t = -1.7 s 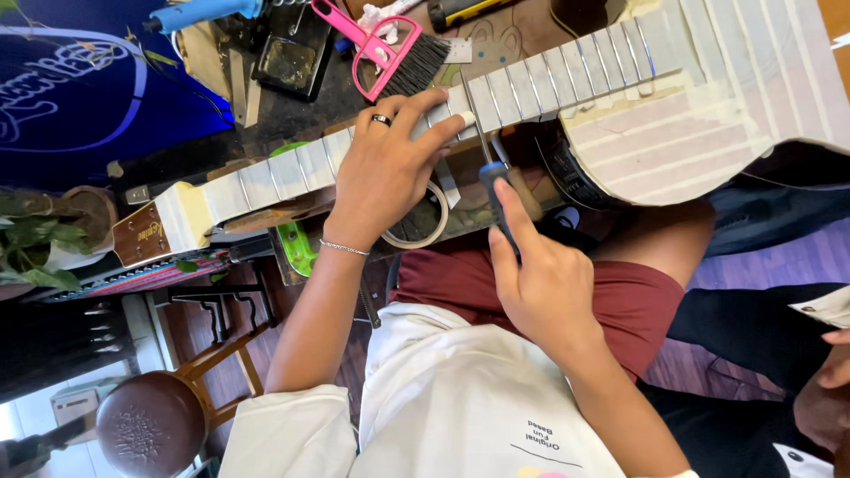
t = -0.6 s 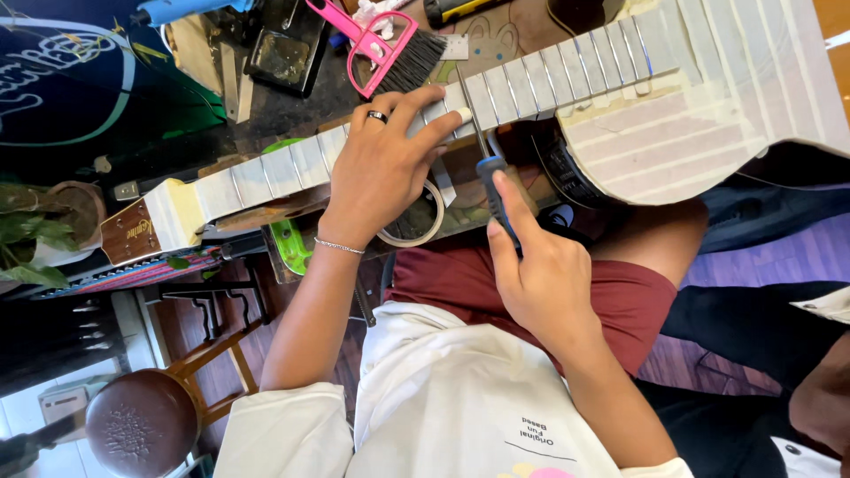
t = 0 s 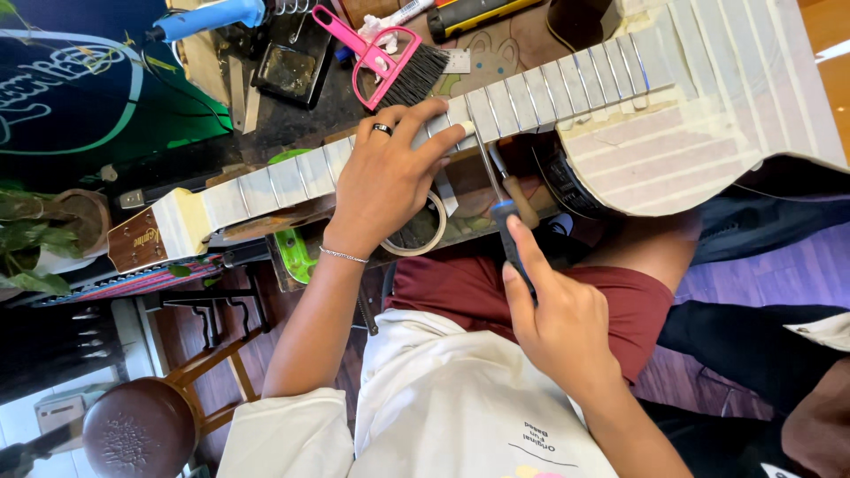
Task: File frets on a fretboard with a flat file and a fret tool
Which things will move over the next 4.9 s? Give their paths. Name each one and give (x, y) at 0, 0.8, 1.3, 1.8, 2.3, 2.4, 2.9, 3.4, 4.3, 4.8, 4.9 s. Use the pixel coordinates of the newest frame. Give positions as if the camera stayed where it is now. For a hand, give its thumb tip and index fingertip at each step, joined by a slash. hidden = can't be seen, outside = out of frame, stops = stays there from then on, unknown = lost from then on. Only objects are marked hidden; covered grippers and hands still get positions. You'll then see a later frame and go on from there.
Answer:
fret file with blue and black handle: (503, 211) (503, 209) (508, 229) (505, 215) (514, 216) (512, 215) (513, 219) (513, 199) (504, 175) (502, 175) (514, 200)
right hand: (511, 272)/(507, 223) (513, 271)/(515, 220) (517, 288)/(519, 244) (511, 272)/(507, 226) (539, 271)/(530, 225) (532, 271)/(524, 226) (531, 277)/(531, 226) (539, 255)/(530, 204) (526, 230)/(513, 185) (527, 229)/(516, 182) (546, 252)/(533, 202)

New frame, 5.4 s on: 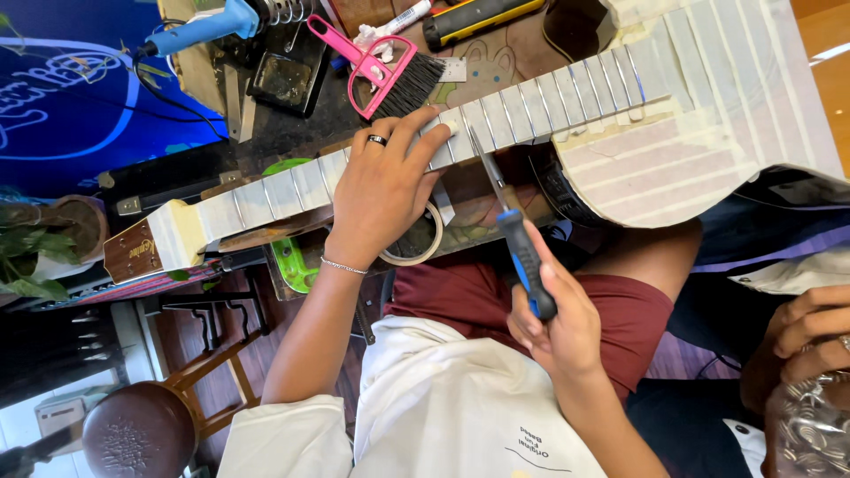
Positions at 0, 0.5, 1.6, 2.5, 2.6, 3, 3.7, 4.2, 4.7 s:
fret file with blue and black handle: (510, 220) (508, 197) (486, 213) (505, 268) (511, 285) (505, 268) (514, 271) (350, 318) (336, 319)
left hand: (438, 167)/(446, 132) (433, 173)/(437, 122) (438, 167)/(440, 133) (434, 178)/(432, 121) (434, 176)/(428, 114) (440, 173)/(429, 109) (460, 169)/(430, 110) (263, 319)/(267, 284) (239, 310)/(259, 288)
right hand: (543, 270)/(528, 223) (539, 250)/(528, 198) (489, 271)/(486, 229) (510, 325)/(516, 288) (515, 343)/(543, 302) (510, 308)/(522, 275) (508, 310)/(531, 274) (398, 336)/(388, 284) (391, 344)/(377, 286)

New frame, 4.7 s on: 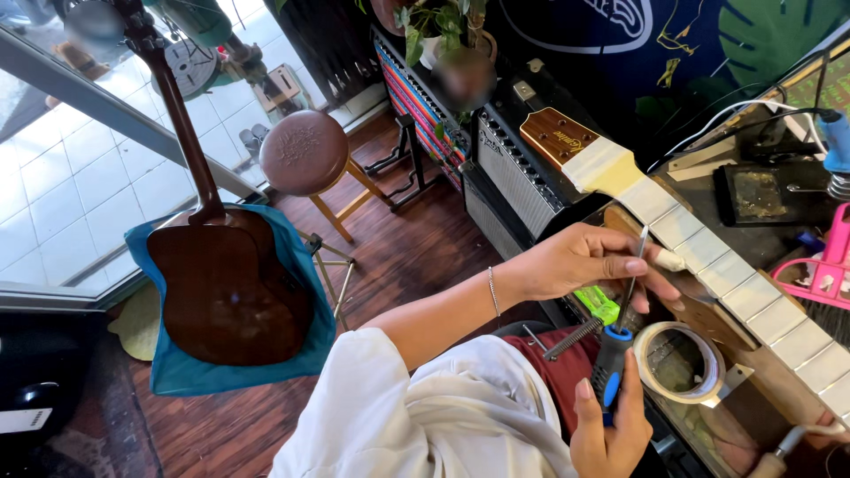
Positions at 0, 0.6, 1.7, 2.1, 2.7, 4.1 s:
fret file with blue and black handle: (616, 336) (640, 384) (674, 435) (673, 440) (694, 450) (746, 445)
left hand: (640, 265)/(656, 272) (677, 277)/(670, 270) (744, 369)/(745, 314) (735, 374)/(747, 321) (774, 386)/(773, 338) (777, 351)/(826, 359)
right hand: (586, 387)/(629, 353) (609, 438)/(647, 405) (616, 470)/(657, 452) (619, 476)/(662, 456) outside/(681, 465) outside/(743, 462)

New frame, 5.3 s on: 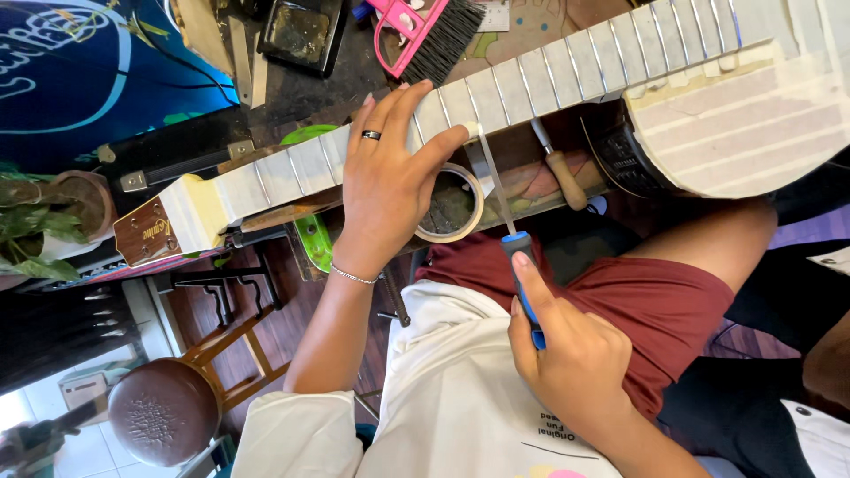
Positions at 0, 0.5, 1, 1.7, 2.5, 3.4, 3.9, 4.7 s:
fret file with blue and black handle: (517, 243) (500, 193) (536, 225) (534, 226) (505, 246) (486, 206) (497, 242) (479, 193)
left hand: (435, 145)/(461, 132) (447, 140)/(457, 130) (433, 141)/(486, 126) (431, 145)/(476, 125) (422, 158)/(421, 139) (418, 158)/(438, 142) (415, 154)/(433, 140) (416, 158)/(433, 135)
right hand: (524, 298)/(522, 260) (507, 251)/(507, 201) (541, 280)/(544, 241) (545, 289)/(534, 239) (530, 307)/(527, 250) (510, 264)/(506, 207) (521, 304)/(516, 244) (503, 255)/(496, 194)

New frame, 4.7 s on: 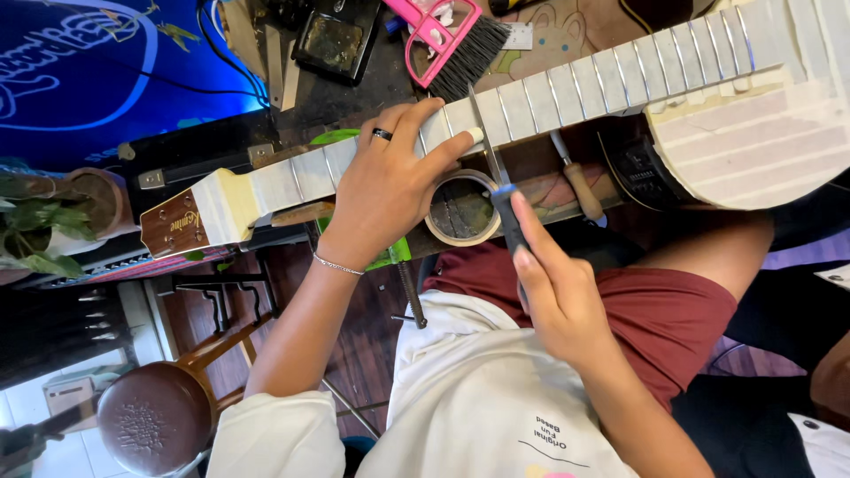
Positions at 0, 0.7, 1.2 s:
right hand: (525, 255)/(519, 197) (518, 239)/(510, 178) (524, 254)/(515, 191)

